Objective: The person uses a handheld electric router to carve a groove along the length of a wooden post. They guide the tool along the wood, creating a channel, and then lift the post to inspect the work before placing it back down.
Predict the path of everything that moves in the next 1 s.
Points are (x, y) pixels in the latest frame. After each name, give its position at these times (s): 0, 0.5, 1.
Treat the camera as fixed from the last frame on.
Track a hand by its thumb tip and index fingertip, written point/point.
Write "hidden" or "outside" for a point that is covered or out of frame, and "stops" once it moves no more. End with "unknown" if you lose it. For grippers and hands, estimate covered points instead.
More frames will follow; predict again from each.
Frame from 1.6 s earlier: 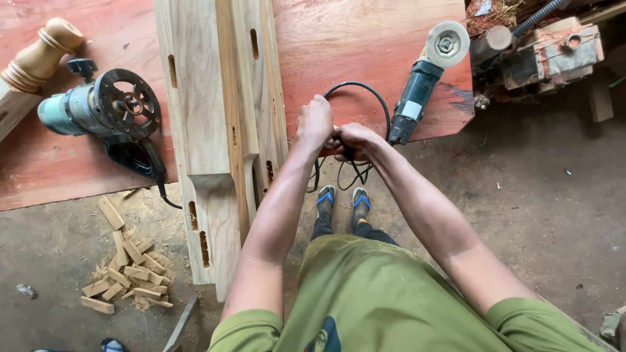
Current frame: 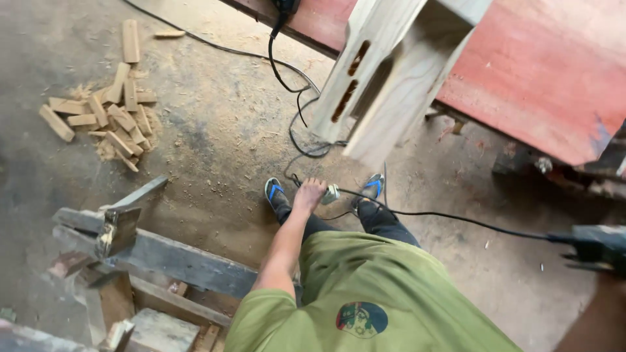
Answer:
black grinder power cord: (430, 214) (369, 234) hidden
white extension cord socket: (331, 194) (285, 168) (252, 148)
left hand: (321, 186)/(322, 187) (281, 162)/(282, 162) (222, 192)/(222, 192)

